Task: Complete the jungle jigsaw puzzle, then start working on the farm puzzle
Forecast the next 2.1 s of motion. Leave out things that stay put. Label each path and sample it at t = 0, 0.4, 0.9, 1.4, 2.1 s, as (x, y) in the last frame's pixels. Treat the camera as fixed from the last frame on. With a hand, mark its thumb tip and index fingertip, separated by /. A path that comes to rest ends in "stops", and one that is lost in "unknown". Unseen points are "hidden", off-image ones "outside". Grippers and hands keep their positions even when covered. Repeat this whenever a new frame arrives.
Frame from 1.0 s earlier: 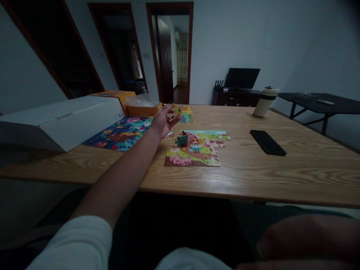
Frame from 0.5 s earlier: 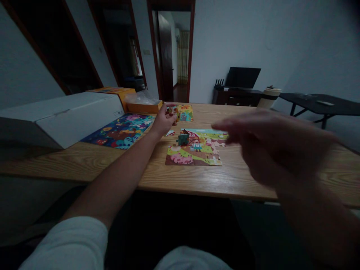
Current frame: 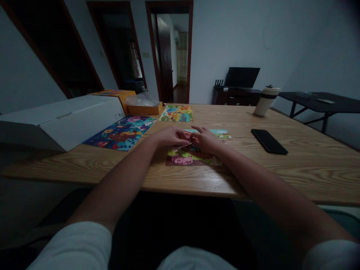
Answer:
teal puzzle piece: (191, 138) (197, 137) (189, 132) (181, 128) (187, 134)
red patterned puzzle piece: (186, 138) (188, 140) (187, 143) (186, 146) (197, 132)
left hand: (186, 143)/(187, 144) (185, 142)/(190, 139) (191, 126)/(196, 127) (181, 121)/(181, 117) (186, 134)/(188, 126)
right hand: (193, 141)/(187, 137) (195, 137)/(196, 137) (192, 131)/(193, 130) (186, 145)/(185, 133) (194, 135)/(195, 133)

